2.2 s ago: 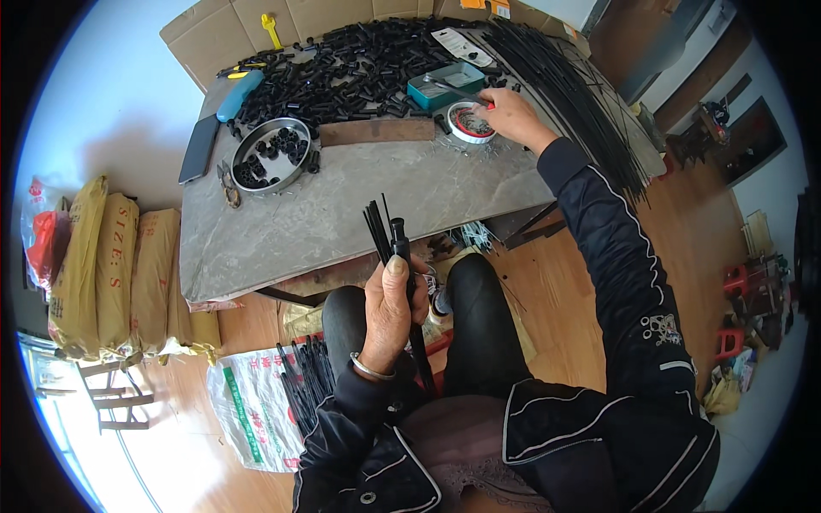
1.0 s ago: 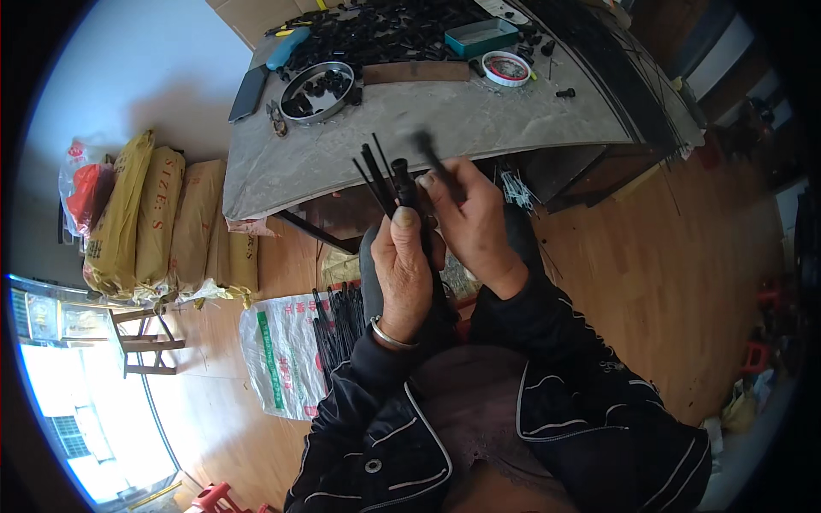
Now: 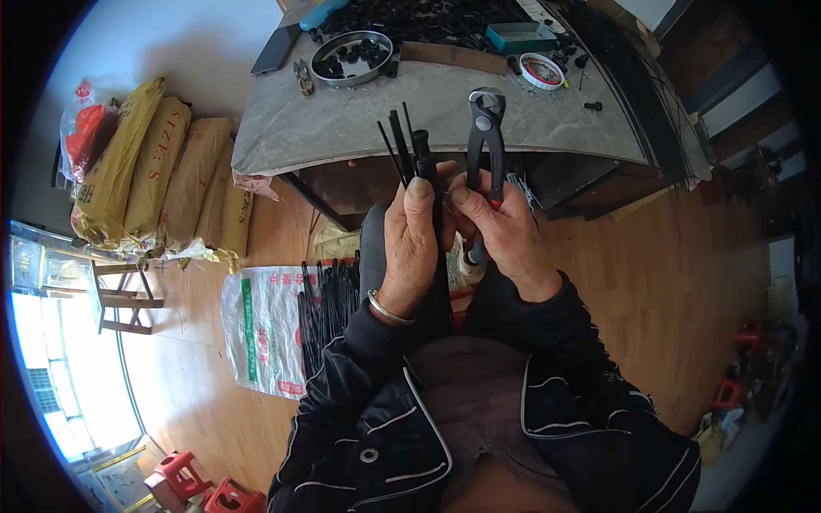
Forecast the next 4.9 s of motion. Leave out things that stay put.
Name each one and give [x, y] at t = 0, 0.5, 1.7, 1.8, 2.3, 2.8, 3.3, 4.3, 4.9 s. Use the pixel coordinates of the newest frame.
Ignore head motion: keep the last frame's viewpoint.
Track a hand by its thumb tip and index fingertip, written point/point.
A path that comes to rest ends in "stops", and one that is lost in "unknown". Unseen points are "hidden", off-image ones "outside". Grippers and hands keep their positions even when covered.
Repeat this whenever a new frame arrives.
red-handled pincers: [484, 190] [483, 191] [509, 252] [509, 252] [530, 272] [517, 261] [537, 249] [522, 110] [522, 110]
black umbrella rib and shaft assembly: [437, 237] [437, 236] [447, 235] [446, 235] [447, 237] [443, 242] [444, 241] [426, 178] [555, 235]
left hand: [418, 179]/[450, 173] [420, 180]/[450, 171] [424, 159]/[471, 195] [424, 160]/[470, 196] [425, 160]/[470, 202] [411, 160]/[459, 198] [414, 158]/[456, 191] [263, 95]/[296, 117] [562, 245]/[555, 215]
right hand: [454, 187]/[448, 197] [455, 190]/[449, 195] [516, 276]/[511, 280] [508, 280]/[504, 284] [515, 274]/[492, 280] [501, 272]/[501, 280] [517, 270]/[519, 273] [477, 248]/[469, 231] [522, 229]/[529, 230]

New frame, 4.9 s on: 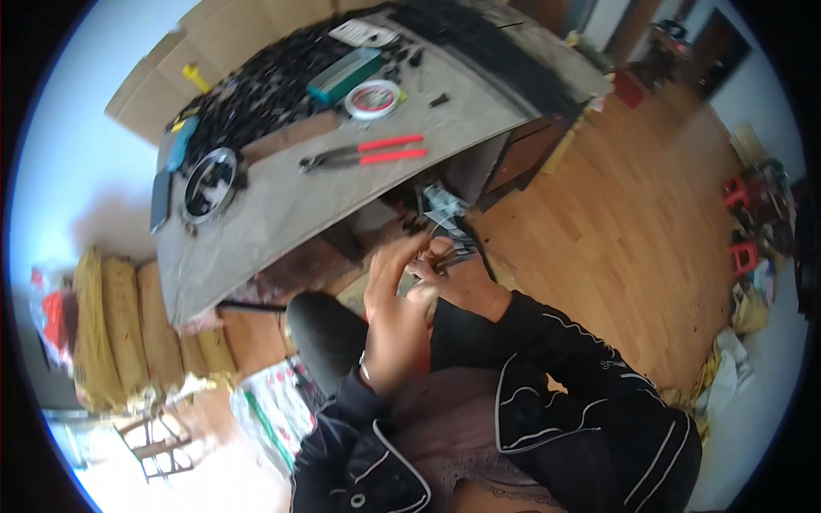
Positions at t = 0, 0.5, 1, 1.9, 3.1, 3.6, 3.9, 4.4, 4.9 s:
black umbrella rib and shaft assembly: [443, 260] [382, 318] [364, 328] [341, 299] [346, 309] [356, 307] [358, 306] [362, 299] [355, 304]
left hand: [429, 283]/[421, 250] [357, 279]/[356, 268] [334, 277]/[342, 289] [219, 174]/[219, 175] [279, 265]/[302, 247] [283, 268]/[302, 252] [290, 259]/[311, 248] [304, 269]/[303, 246] [307, 280]/[307, 252]
right hand: [418, 265]/[427, 260] [365, 297]/[369, 279] [359, 295]/[368, 287] [333, 278]/[330, 272] [324, 294]/[322, 292] [327, 294]/[327, 294] [328, 290]/[329, 290] [332, 278]/[333, 281] [332, 283]/[337, 287]

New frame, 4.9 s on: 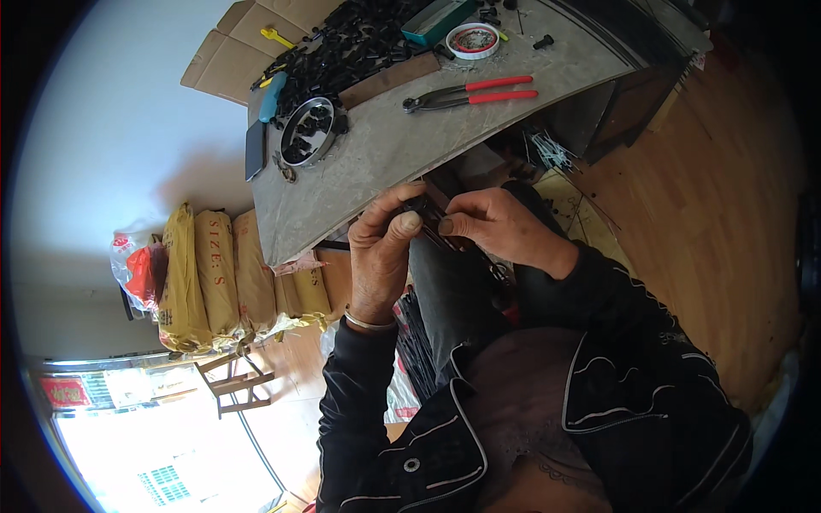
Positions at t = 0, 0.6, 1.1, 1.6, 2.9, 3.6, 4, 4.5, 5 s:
red-handled pincers: [470, 94] [470, 94] [470, 94] [470, 94] [466, 97] [475, 196] [478, 218] [500, 267] [504, 274]
black umbrella rib and shaft assembly: [464, 246] [462, 237] [454, 250] [452, 257] [416, 287] [402, 266] [398, 266] [413, 282] [417, 286]
small black plastic hub: [413, 208] [429, 192] [415, 207] [406, 228] [368, 270] [385, 252] [384, 254] [401, 261] [405, 264]
left hand: [416, 218]/[416, 190] [427, 204]/[431, 181] [429, 204]/[415, 192] [421, 229]/[412, 219] [318, 264]/[388, 257] [336, 246]/[403, 229] [344, 244]/[403, 233] [354, 249]/[426, 245] [359, 251]/[420, 244]
right hand: [441, 223]/[446, 228] [453, 235]/[452, 234] [436, 232]/[447, 229] [438, 235]/[456, 246] [465, 109]/[471, 93] [486, 194]/[473, 183] [489, 241]/[480, 223] [518, 280]/[517, 279] [514, 286]/[522, 285]

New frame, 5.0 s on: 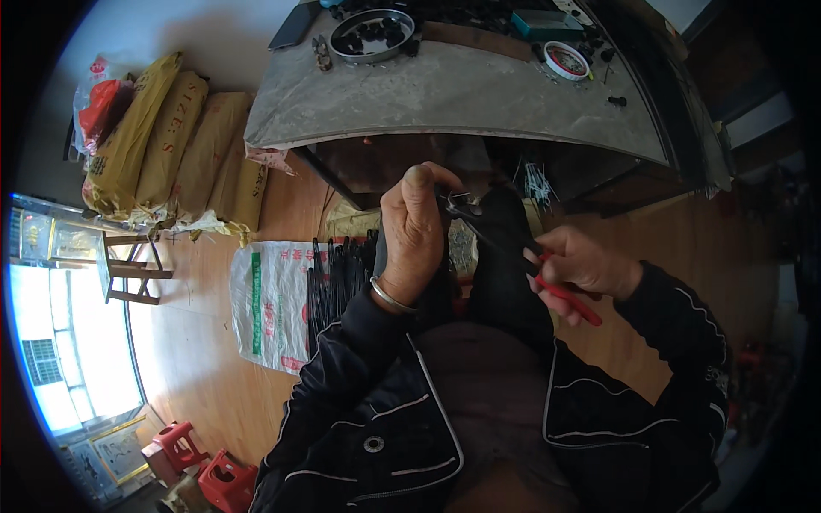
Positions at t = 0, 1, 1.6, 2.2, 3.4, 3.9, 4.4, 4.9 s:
red-handled pincers: [526, 259] [517, 257] [529, 163] [572, 56] [573, 52] [585, 44] [538, 99] [439, 157]
black umbrella rib and shaft assembly: [443, 231] [444, 231] [436, 217] [456, 199] [455, 214] [473, 226] [453, 228] [420, 230]
small black plastic hub: [441, 203] [439, 202] [416, 189] [437, 171] [434, 185] [457, 187] [433, 173] [401, 177]
left hand: [411, 162]/[457, 192] [410, 161]/[463, 204] [384, 153]/[443, 179] [403, 134]/[457, 170] [401, 148]/[455, 180] [427, 171]/[480, 183] [430, 171]/[450, 157] [390, 176]/[412, 153]
right hand: [540, 273]/[535, 277] [510, 264]/[507, 290] [534, 163]/[535, 149] [569, 67]/[576, 62] [571, 65]/[577, 58] [573, 50]/[577, 51] [519, 88]/[514, 101] [415, 159]/[421, 179]

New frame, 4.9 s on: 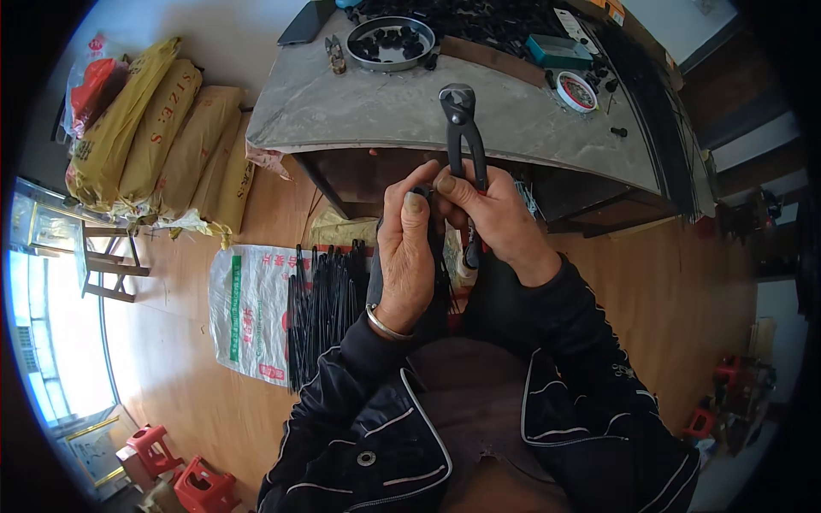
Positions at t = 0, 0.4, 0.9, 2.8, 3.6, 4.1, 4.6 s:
red-handled pincers: [470, 180] [460, 181] [470, 187] [523, 257] [527, 135] [558, 124] [558, 124]
black umbrella rib and shaft assembly: [439, 250] [432, 251] [439, 255] [448, 247] [292, 175] [323, 301] [330, 292]
small black plastic hub: [422, 195] [420, 195] [427, 197] [443, 217] hidden hidden hidden
left hand: [413, 193]/[433, 171] [412, 197]/[430, 173] [417, 196]/[436, 174] [417, 175]/[461, 218] [184, 77]/[224, 74] [300, 240]/[292, 232] [321, 249]/[299, 239]
right hand: [440, 178]/[441, 198] [434, 180]/[437, 199] [440, 182]/[440, 197] [508, 271]/[505, 263] [510, 150]/[530, 139] [557, 115]/[570, 102] [655, 124]/[662, 126]

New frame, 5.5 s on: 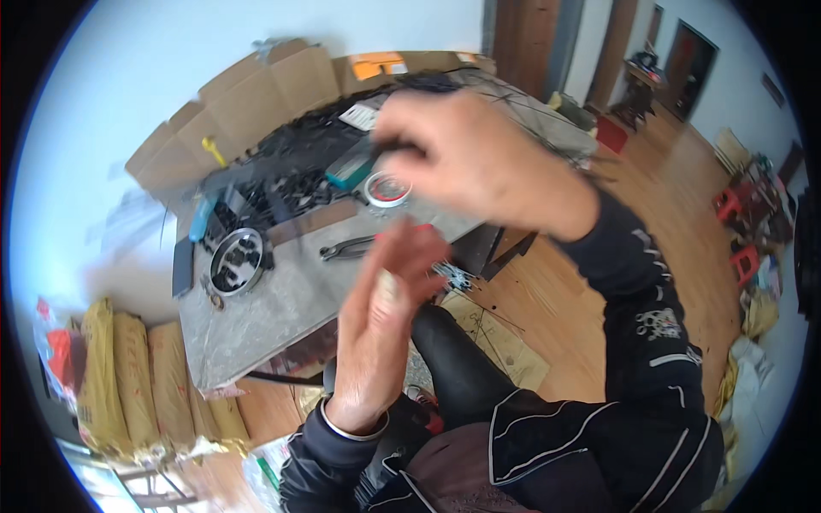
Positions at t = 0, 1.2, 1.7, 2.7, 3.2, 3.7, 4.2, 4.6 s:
bunch of loose black umbrella ribs: [346, 167] [175, 218] [182, 176] [237, 160] [225, 174] [250, 196] [265, 212] [265, 219]
single thin black umbrella rib: hidden [522, 104] [507, 72] hidden hidden hidden hidden hidden
left hand: [380, 280]/[409, 241] [165, 205]/[193, 218] [182, 171]/[206, 163] [233, 126]/[255, 116] [206, 142]/[232, 140] [190, 148]/[250, 139] [222, 159]/[250, 153] [254, 181]/[269, 169]
right hand: [409, 151]/[408, 126] [527, 108]/[526, 105] [510, 77]/[509, 79] [284, 244]/[289, 253] [290, 263]/[305, 276] [311, 291]/[322, 299] [338, 313]/[346, 318] [388, 248]/[385, 228]

